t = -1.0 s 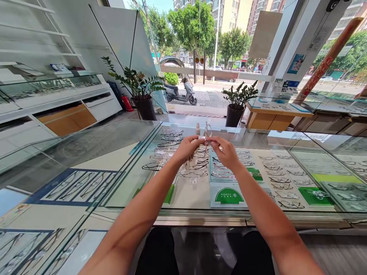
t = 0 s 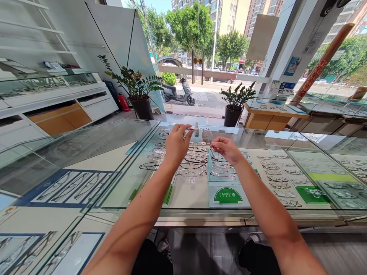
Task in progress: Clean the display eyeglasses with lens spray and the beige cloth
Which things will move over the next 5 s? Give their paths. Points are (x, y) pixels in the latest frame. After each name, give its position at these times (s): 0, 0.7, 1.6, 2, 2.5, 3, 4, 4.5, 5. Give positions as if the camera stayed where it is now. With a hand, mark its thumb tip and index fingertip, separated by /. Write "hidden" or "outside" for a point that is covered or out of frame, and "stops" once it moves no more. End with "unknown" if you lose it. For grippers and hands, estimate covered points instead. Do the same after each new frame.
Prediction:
thin metal-frame eyeglasses: (209, 139) (213, 140) (235, 128) (235, 128) (233, 129) (222, 131) (212, 137) (210, 138) (208, 140)
small lens spray bottle: (196, 130) (196, 130) (196, 130) (200, 127) (193, 137) (192, 136) (188, 138) stops
beige cleaning cloth: (185, 137) hidden hidden hidden (194, 156) (193, 156) (188, 157) (188, 157) hidden
left hand: (191, 130)/(191, 129) (210, 148)/(212, 148) (200, 134)/(191, 127) (204, 131)/(199, 129) (200, 133)/(194, 133) (193, 129)/(198, 138) (180, 119)/(192, 144) (180, 119)/(191, 146) (199, 132)/(195, 147)
right hand: (212, 144)/(215, 145) (220, 135)/(220, 137) (240, 128)/(236, 131) (241, 127)/(239, 129) (238, 130)/(236, 130) (225, 136)/(223, 137) (215, 142)/(214, 144) (214, 143)/(212, 145) (210, 145)/(209, 147)

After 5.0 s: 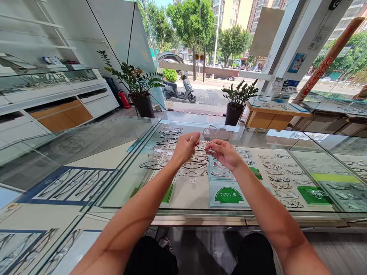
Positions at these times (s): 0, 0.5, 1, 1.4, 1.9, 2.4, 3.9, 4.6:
thin metal-frame eyeglasses: (210, 140) (209, 141) (217, 137) (224, 134) (233, 129) (233, 129) (223, 133) (230, 131)
small lens spray bottle: (191, 138) (194, 139) (203, 147) (194, 132) (196, 127) stops
beige cleaning cloth: hidden hidden hidden (187, 154) hidden hidden (210, 151) (218, 145)
left hand: (200, 131)/(196, 146) (203, 134)/(195, 146) (212, 144)/(201, 152) (198, 133)/(194, 133) (195, 130)/(191, 128) (196, 129)/(188, 126) (209, 136)/(205, 134) (223, 158)/(217, 140)
right hand: (211, 144)/(211, 147) (210, 145)/(209, 148) (218, 137)/(216, 138) (227, 130)/(227, 132) (235, 125)/(236, 127) (235, 126)/(235, 127) (226, 135)/(224, 137) (233, 127)/(233, 131)

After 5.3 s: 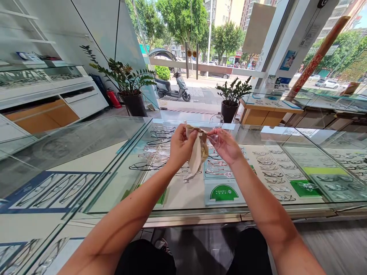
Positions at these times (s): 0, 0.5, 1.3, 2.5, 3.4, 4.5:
thin metal-frame eyeglasses: (214, 131) (212, 131) (212, 130) (210, 130) (208, 133) (203, 135)
beige cleaning cloth: (197, 151) (198, 153) (205, 162) (207, 153) (199, 157) (201, 147)
left hand: (197, 131)/(193, 134) (194, 128)/(187, 142) (213, 144)/(204, 140) (213, 143)/(212, 150) (202, 132)/(203, 142) (195, 127)/(190, 133)
right hand: (218, 130)/(215, 131) (215, 132)/(214, 133) (213, 133)/(211, 135) (213, 133)/(212, 136) (217, 130)/(218, 133) (205, 140)/(208, 145)

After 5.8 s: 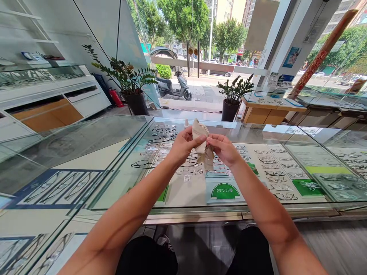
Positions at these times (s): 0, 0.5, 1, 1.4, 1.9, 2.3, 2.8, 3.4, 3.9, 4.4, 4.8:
thin metal-frame eyeglasses: (205, 141) (203, 148) (207, 139) (204, 148) (204, 134) (203, 149) (205, 138) (218, 123) (210, 127) stops
beige cleaning cloth: (202, 143) (198, 148) (203, 143) (198, 149) (201, 140) (198, 145) (198, 139) (213, 138) (210, 143) (208, 145) (207, 144)
left hand: (207, 137)/(204, 132) (199, 127)/(198, 138) (205, 135)/(204, 132) (200, 130)/(197, 139) (206, 137)/(202, 128) (200, 130)/(198, 137) (192, 122)/(196, 126) (210, 141)/(210, 146) (215, 146)/(211, 139) (212, 142)/(209, 145) (207, 138)/(208, 146)
right hand: (207, 138)/(209, 146) (201, 146)/(204, 151) (208, 137)/(208, 145) (201, 149)/(203, 152) (206, 139)/(206, 145) (201, 148)/(201, 152) (211, 136)/(210, 141) (221, 127)/(219, 132) (213, 132)/(212, 139) (210, 135)/(210, 139) (212, 133)/(212, 137)

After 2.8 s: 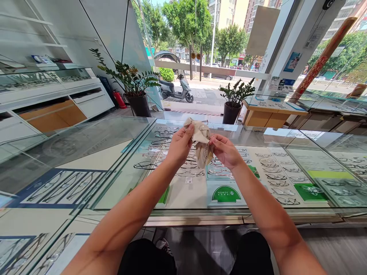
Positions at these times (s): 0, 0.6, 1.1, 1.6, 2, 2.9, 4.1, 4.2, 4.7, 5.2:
thin metal-frame eyeglasses: (207, 140) (220, 126) (212, 130) (210, 130) (212, 130) (225, 125) (226, 106) (226, 103) (204, 76) (210, 75)
beige cleaning cloth: (201, 141) (215, 140) (212, 145) (210, 147) (209, 146) (181, 129) (193, 108) (190, 106) (159, 88) (162, 89)
left hand: (195, 125)/(198, 129) (212, 143)/(212, 148) (217, 149)/(213, 141) (214, 144)/(211, 147) (209, 140)/(210, 148) (182, 116)/(177, 126) (220, 113)/(214, 83) (218, 109)/(210, 76) (198, 82)/(177, 54) (199, 86)/(182, 61)
right hand: (213, 138)/(212, 143) (223, 129)/(221, 134) (215, 135)/(214, 141) (213, 137)/(212, 141) (215, 136)/(214, 139) (231, 125)/(229, 131) (232, 99)/(232, 114) (236, 93)/(232, 106) (224, 96)/(238, 71) (229, 92)/(243, 73)

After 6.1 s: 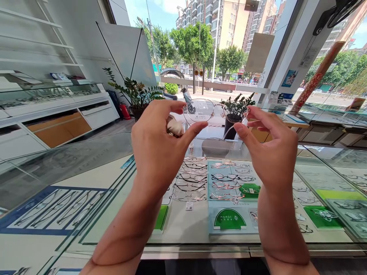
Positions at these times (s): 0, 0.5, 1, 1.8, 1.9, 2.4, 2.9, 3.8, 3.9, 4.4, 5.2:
thin metal-frame eyeglasses: (216, 113) (217, 113) (218, 113) (219, 114) (218, 114) (218, 114) (218, 114) (218, 114) (218, 114) (219, 113) (223, 106)
beige cleaning cloth: (175, 127) (178, 126) (179, 128) (180, 128) (180, 128) (180, 128) (176, 121) (182, 129) (182, 129) (178, 127) (177, 125)
left hand: (209, 127)/(193, 106) (215, 127)/(193, 104) (211, 123)/(194, 103) (210, 123)/(194, 105) (208, 123)/(194, 105) (205, 123)/(194, 107) (188, 120)/(196, 106) (202, 121)/(195, 110) (208, 123)/(193, 109) (212, 123)/(193, 110) (208, 123)/(180, 95)
right hand: (236, 125)/(244, 107) (235, 126)/(242, 111) (234, 128)/(239, 115) (235, 128)/(240, 115) (235, 128)/(239, 115) (235, 129)/(242, 117) (236, 128)/(243, 116) (238, 128)/(244, 115) (237, 128)/(245, 114) (238, 126)/(248, 108) (267, 112)/(258, 105)

